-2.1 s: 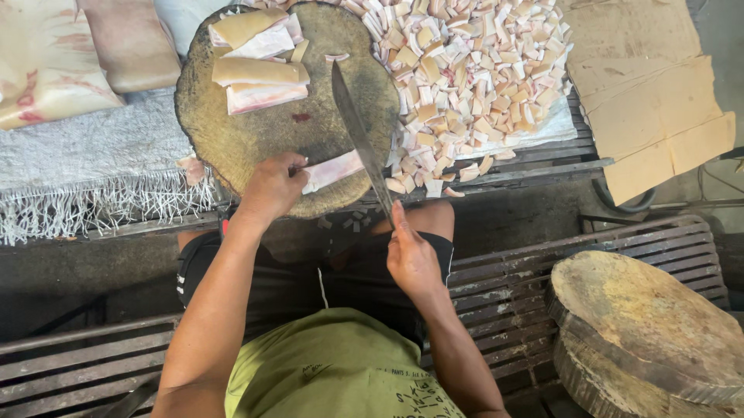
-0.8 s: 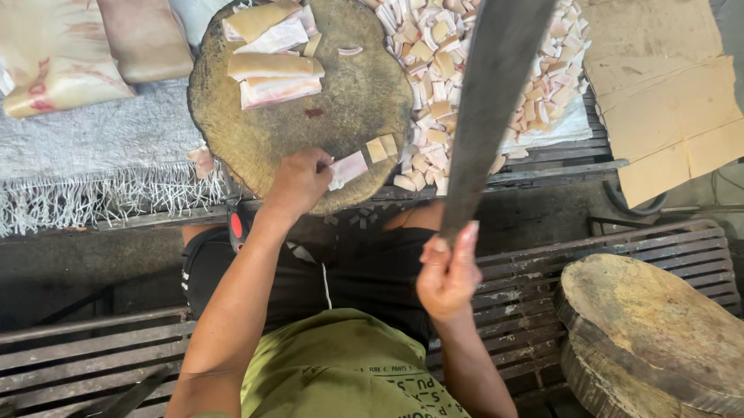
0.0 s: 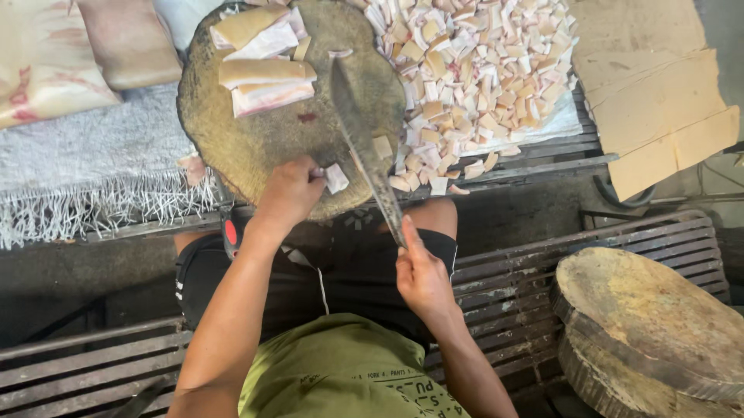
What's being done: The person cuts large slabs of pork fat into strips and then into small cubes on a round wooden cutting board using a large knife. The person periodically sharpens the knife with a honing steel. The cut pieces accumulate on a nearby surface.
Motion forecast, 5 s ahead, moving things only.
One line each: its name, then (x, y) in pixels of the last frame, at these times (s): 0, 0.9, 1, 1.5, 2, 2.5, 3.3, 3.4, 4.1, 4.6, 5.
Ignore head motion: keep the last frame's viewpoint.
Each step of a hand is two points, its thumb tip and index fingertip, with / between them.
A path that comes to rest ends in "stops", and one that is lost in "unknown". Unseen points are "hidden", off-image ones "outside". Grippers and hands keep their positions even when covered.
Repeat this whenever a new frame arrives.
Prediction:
large knife: (365, 157) (399, 110) (401, 110) (400, 109) (400, 110) (392, 122) (410, 118) (365, 150) (424, 112) (413, 124) (358, 145)
white pork fat strip: (273, 94) (273, 94) (273, 94) (286, 101) (330, 107) (348, 186) (346, 183) (342, 185) (344, 181) (342, 182) (340, 186)
pork fat strip with tan rind: (266, 73) (266, 73) (266, 73) (284, 78) (279, 87) stops
left hand: (320, 175)/(314, 170) (257, 77)/(254, 57) (255, 71)/(253, 56) (274, 89)/(258, 73) (322, 125)/(314, 113) (326, 212)/(317, 186) (330, 202)/(322, 177) (331, 203)/(326, 179) (340, 196)/(335, 174) (344, 200)/(334, 171) (343, 201)/(333, 174)
right hand: (403, 257)/(409, 219) (423, 198)/(430, 165) (422, 197)/(430, 165) (421, 195)/(429, 163) (418, 195)/(427, 163) (416, 236)/(428, 201) (416, 245)/(429, 212) (407, 249)/(412, 211) (433, 249)/(452, 215) (430, 254)/(447, 221) (403, 261)/(407, 221)

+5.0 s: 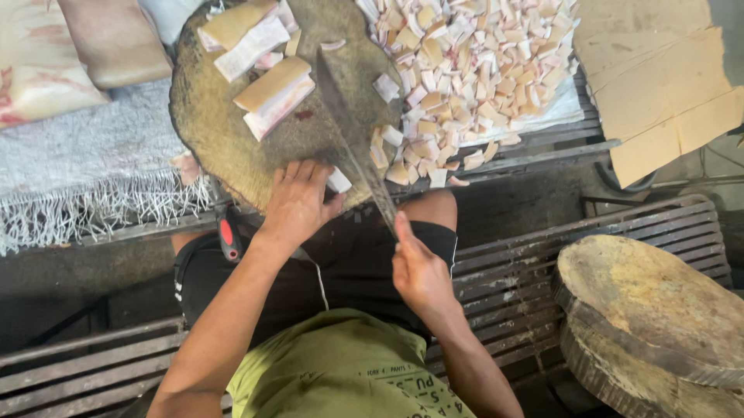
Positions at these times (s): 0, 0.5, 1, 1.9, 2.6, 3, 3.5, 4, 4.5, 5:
large knife: (355, 139) (342, 161) (390, 107) (389, 121) (365, 135) (352, 144) (348, 148) (343, 151) (335, 160) (361, 160)
pork fat strip with tan rind: (272, 84) (272, 84) (281, 78) (344, 170) (334, 173) (336, 174) (338, 174) (340, 174) (335, 177) (347, 174)
left hand: (341, 197)/(330, 169) (341, 205)/(336, 179) (286, 121)/(271, 85) (335, 179)/(328, 160) (314, 175)/(311, 161) (324, 177)/(321, 161) (328, 174)/(322, 162) (328, 171)/(320, 161) (323, 179)/(310, 163) (278, 138)/(256, 99)
right hand: (403, 256)/(406, 216) (397, 260)/(394, 218) (420, 210)/(424, 176) (418, 213)/(425, 178) (404, 243)/(408, 201) (397, 240)/(398, 202) (396, 249)/(399, 211) (391, 252)/(392, 215) (390, 264)/(389, 226) (409, 260)/(411, 222)

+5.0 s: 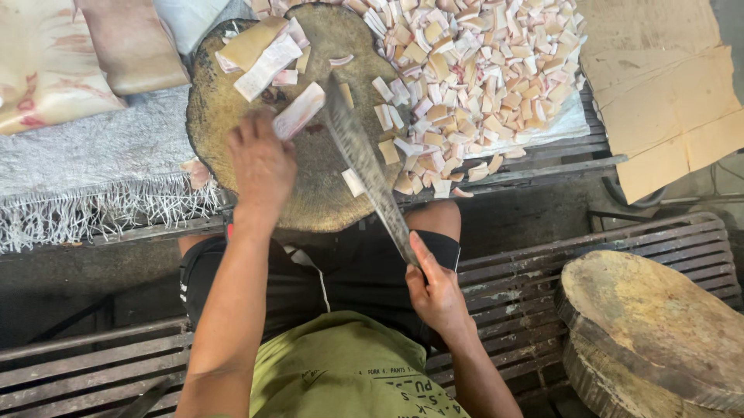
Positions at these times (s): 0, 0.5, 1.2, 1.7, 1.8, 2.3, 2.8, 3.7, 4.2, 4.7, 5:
large knife: (366, 168) (403, 114) (383, 156) (349, 161) (358, 154) (362, 150) (357, 155) (334, 195) (400, 114) (401, 113) (395, 128)
pink-streaked pork fat strip: (298, 111) (321, 118) (345, 187) (339, 192) (338, 194) (339, 191) (337, 190) (342, 191) hidden hidden hidden
white pork fat strip: (269, 67) (269, 67) (269, 67) (269, 67) (269, 67) (269, 67) (269, 67) (269, 67) (280, 61) (324, 117) (336, 178)
left hand: (286, 146)/(267, 107) (315, 145)/(307, 120) (318, 215)/(314, 183) (322, 211)/(317, 191) (321, 211)/(319, 191) (332, 205)/(327, 185) (336, 201)/(327, 183) (266, 154)/(255, 133) (270, 83)/(251, 51) (317, 132)/(315, 124) (329, 195)/(319, 171)
right hand: (411, 269)/(414, 232) (426, 210)/(434, 175) (407, 249)/(413, 215) (398, 255)/(402, 218) (401, 258)/(404, 219) (407, 262)/(410, 223) (405, 269)/(408, 231) (407, 278)/(401, 244) (425, 207)/(430, 173) (422, 205)/(429, 172) (412, 231)/(424, 194)

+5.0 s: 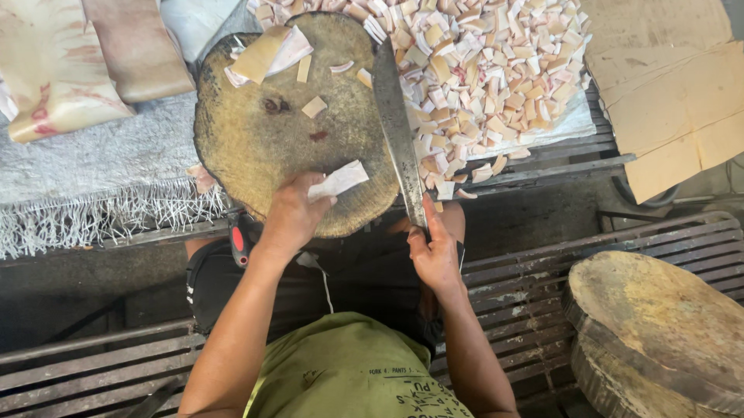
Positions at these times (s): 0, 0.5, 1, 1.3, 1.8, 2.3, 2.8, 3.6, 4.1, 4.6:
large knife: (398, 130) (413, 127) (413, 127) (401, 126) (399, 132) (407, 132) (360, 165) (389, 121) (391, 141) (354, 171)
white pork fat strip: (338, 181) (336, 182) (341, 183) (336, 188) (336, 189) (331, 194) (337, 191) hidden hidden hidden
pork fat strip with tan rind: (258, 55) (258, 55) (258, 55) (258, 55) (258, 55) (258, 55) (258, 55) (269, 47) (337, 196) (335, 204)
left hand: (332, 197)/(323, 174) (318, 205)/(314, 177) (327, 205)/(321, 177) (322, 205)/(318, 176) (332, 207)/(322, 174) (334, 214)/(316, 180) (288, 189)/(276, 172) (264, 64)/(256, 55) (320, 205)/(317, 186) (314, 209)/(315, 194)
right hand: (416, 233)/(427, 196) (418, 250)/(437, 219) (418, 258)/(438, 230) (431, 262)/(443, 225) (429, 264)/(440, 229) (427, 268)/(441, 235) (411, 279)/(416, 242) (428, 209)/(431, 173) (418, 242)/(427, 208) (399, 273)/(398, 235)

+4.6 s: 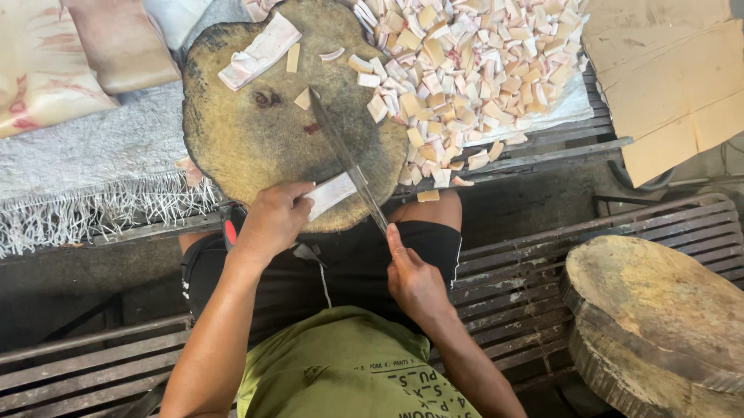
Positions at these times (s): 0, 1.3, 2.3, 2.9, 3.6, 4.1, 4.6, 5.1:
large knife: (349, 160) (431, 119) (353, 180) (453, 51) (360, 100) (360, 103) (385, 95) (394, 92)
round wooden cutting board: (295, 116) (295, 116) (295, 116) (288, 92) stops
ragged pale pork fat strip: (260, 52) (260, 52) (260, 52) (260, 52) (260, 52) outside (312, 18) (323, 150)
left hand: (309, 200)/(310, 185) (328, 192)/(321, 184) (328, 215)/(324, 202) (323, 177)/(313, 155) (306, 153)/(288, 116) (269, 55)/(242, 17) (307, 95)/(309, 88) (304, 190)/(288, 159)
right hand: (397, 262)/(395, 224) (426, 261)/(450, 238) (414, 276)/(414, 239) (466, 146)/(476, 109) (383, 186)/(389, 154) (383, 188)/(387, 156) (397, 189)/(406, 155) (427, 220)/(438, 183)

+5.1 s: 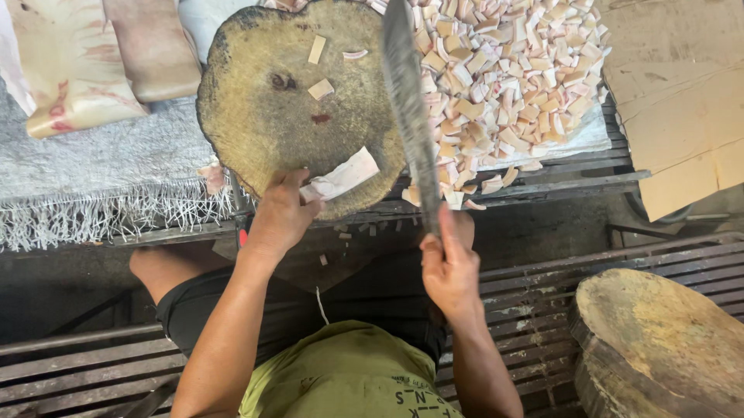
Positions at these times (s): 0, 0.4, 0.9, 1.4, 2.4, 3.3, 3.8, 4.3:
large knife: (413, 116) (369, 153) (364, 158) (365, 169) (361, 168) (377, 93) stops
ragged pale pork fat strip: (342, 176) (337, 180) (333, 187) (331, 191) (332, 194) hidden hidden hidden
left hand: (318, 203)/(304, 173) (317, 200)/(309, 185) (316, 203)/(308, 175) (323, 206)/(314, 178) (335, 210)/(326, 191) (364, 165)/(359, 135) (286, 141)/(275, 111) (204, 119)/(190, 87)
right hand: (437, 242)/(450, 206) (411, 251)/(411, 212) (408, 252)/(409, 222) (406, 260)/(406, 225) (405, 271)/(410, 231) (407, 187)/(416, 156) (306, 144)/(293, 119) (172, 36)/(155, 6)

